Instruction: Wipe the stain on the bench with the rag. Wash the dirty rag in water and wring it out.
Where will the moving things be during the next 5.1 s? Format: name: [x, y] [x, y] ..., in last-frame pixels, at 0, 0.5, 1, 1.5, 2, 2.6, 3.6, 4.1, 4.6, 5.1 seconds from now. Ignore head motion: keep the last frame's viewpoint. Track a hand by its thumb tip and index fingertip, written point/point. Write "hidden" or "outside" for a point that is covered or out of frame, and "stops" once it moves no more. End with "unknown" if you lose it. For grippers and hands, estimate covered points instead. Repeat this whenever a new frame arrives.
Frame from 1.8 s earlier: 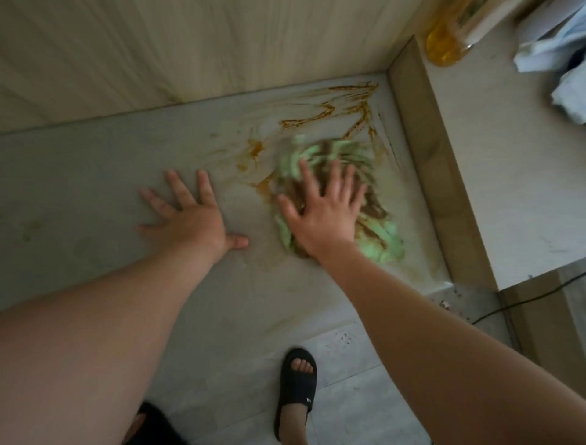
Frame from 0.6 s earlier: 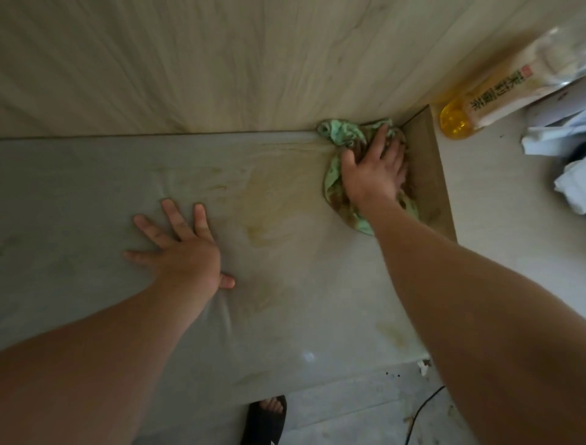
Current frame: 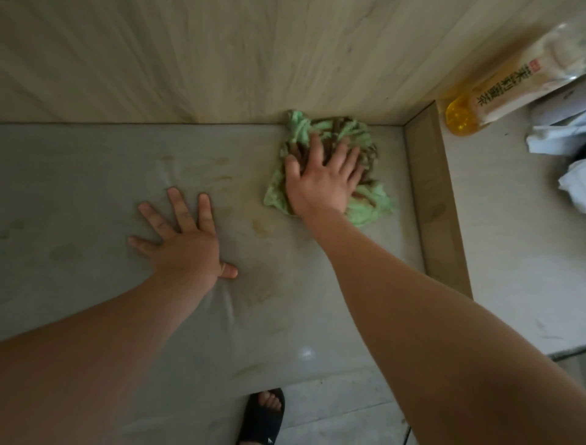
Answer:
green cloth rag: [328, 170] [281, 243] outside hidden hidden hidden hidden hidden hidden hidden
left hand: [244, 263]/[201, 190] [134, 306]/[134, 273] outside unknown
right hand: [292, 161]/[316, 136] [234, 256]/[272, 217] outside unknown

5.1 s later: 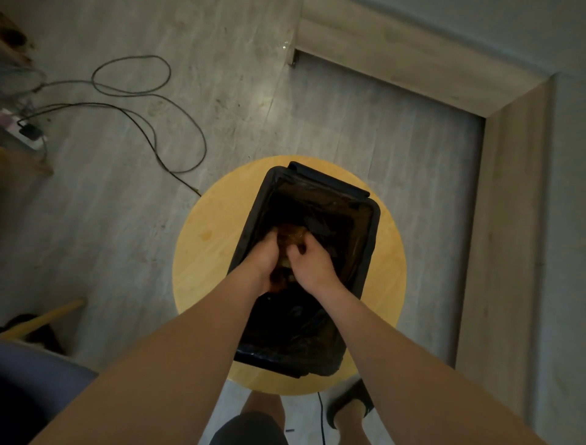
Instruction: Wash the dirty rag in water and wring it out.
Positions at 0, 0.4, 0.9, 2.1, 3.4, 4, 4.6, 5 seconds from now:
green cloth rag: [287, 248] [291, 238] [291, 233] [286, 235] [290, 241] [285, 250] [290, 252] [284, 257]
left hand: [278, 227]/[295, 243] [302, 235]/[310, 246] [278, 232]/[298, 240] [286, 229]/[303, 245] [286, 245]/[297, 252] [284, 239]/[302, 248] [286, 246]/[300, 242] [289, 239]/[297, 250]
right hand: [291, 241]/[288, 235] [296, 231]/[295, 257] [305, 228]/[313, 225] [287, 242]/[280, 254] [283, 247]/[278, 264] [293, 242]/[284, 251] [306, 231]/[312, 234] [290, 247]/[282, 260]

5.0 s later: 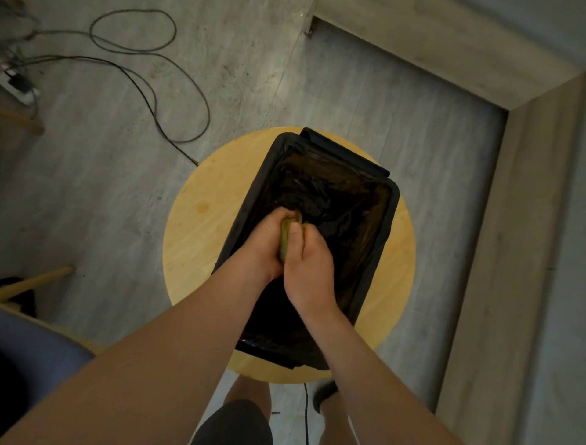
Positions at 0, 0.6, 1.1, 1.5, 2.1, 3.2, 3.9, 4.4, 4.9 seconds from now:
green cloth rag: [287, 237] [298, 226] [281, 224] [301, 222] [310, 239] [308, 242] [314, 251] [318, 240] [325, 251]
left hand: [294, 217]/[302, 230] [287, 215]/[301, 223] [276, 223]/[286, 226] [294, 220]/[294, 223] [296, 207]/[310, 220] [335, 261]/[334, 254] [309, 271]/[305, 263] [310, 257]/[308, 249] [325, 282]/[316, 272]
right hand: [295, 225]/[284, 240] [321, 202]/[333, 202] [278, 219]/[277, 248] [325, 200]/[335, 201] [324, 205]/[310, 209] [324, 201]/[315, 216] [320, 249]/[326, 245] [322, 258]/[314, 228] [338, 249]/[341, 240]

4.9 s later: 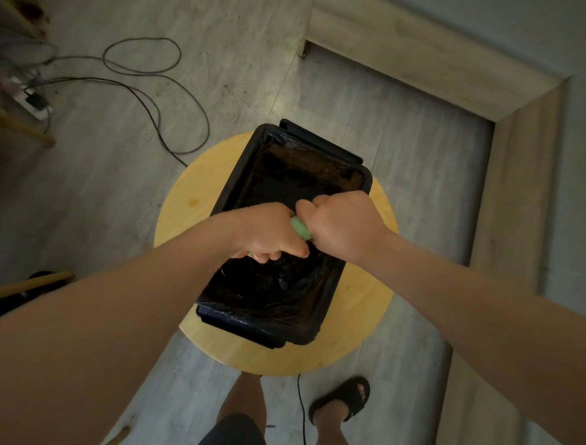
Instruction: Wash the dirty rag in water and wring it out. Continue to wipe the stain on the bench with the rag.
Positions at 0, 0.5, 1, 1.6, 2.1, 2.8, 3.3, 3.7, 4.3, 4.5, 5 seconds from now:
green cloth rag: [300, 228] [288, 221] [283, 231] [291, 217] [296, 216] [292, 226] [294, 207] [289, 220] [552, 188] outside outside
left hand: [300, 257]/[292, 249] [284, 226]/[282, 212] [303, 236]/[291, 239] [276, 215]/[274, 217] [294, 224]/[292, 197] [282, 238]/[273, 242] [291, 200]/[274, 200] [266, 239]/[267, 208] [583, 179]/[535, 166] outside outside
right hand: [314, 228]/[315, 218] [293, 228]/[298, 227] [299, 228]/[288, 180] [299, 232]/[303, 235] [296, 225]/[299, 196] [310, 238]/[314, 235] [279, 245]/[301, 225] [279, 235]/[278, 223] [566, 194]/[569, 185] outside outside

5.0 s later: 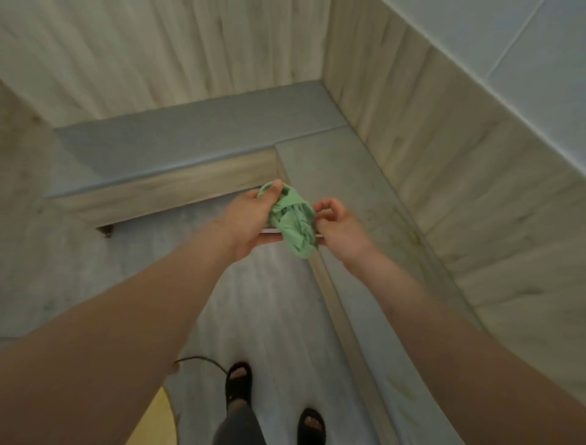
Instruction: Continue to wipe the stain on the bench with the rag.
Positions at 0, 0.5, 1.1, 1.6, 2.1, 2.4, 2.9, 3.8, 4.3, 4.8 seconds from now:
green cloth rag: [292, 217] [275, 72] outside outside outside [289, 27] [272, 122] [309, 151] [317, 150] [306, 142]
left hand: [283, 183]/[293, 195] [270, 63]/[281, 62] outside outside outside [298, 1]/[297, 6] [279, 102]/[281, 104] [308, 141]/[318, 137] [317, 144]/[324, 137] [297, 130]/[303, 128]
right hand: [314, 222]/[310, 214] [304, 53]/[300, 63] outside outside outside [303, 28]/[297, 35] [294, 125]/[292, 123] [307, 146]/[319, 140] [314, 145]/[324, 140] [296, 135]/[307, 128]

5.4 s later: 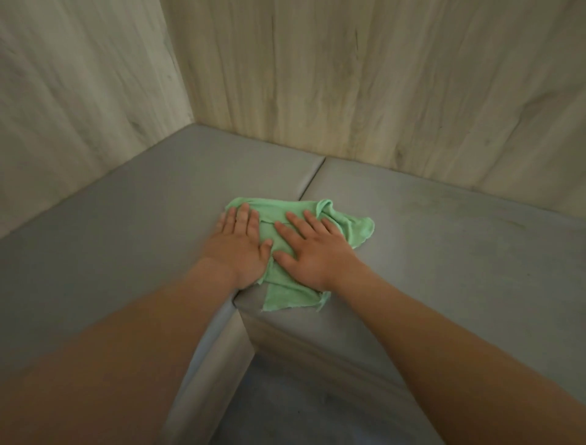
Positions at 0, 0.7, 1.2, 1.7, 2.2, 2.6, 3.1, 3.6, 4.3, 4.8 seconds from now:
green cloth rag: [293, 246] [351, 230] [366, 195] [365, 186] [471, 221] [411, 253] [489, 226] [417, 290] [344, 242] [358, 183]
left hand: [267, 235]/[251, 210] [334, 221]/[322, 195] [334, 223]/[324, 210] [344, 223]/[325, 194] [344, 228]/[326, 200] [346, 228]/[326, 202] [343, 230]/[325, 204] [345, 226]/[326, 200] [281, 208]/[282, 208] [329, 238]/[317, 206]
right hand: [274, 251]/[277, 221] [341, 229]/[343, 202] [341, 190]/[347, 171] [347, 176]/[349, 161] [428, 199]/[451, 188] [374, 255]/[374, 221] [435, 203]/[459, 192] [363, 296]/[370, 252] [301, 234]/[301, 208] [327, 170]/[332, 157]

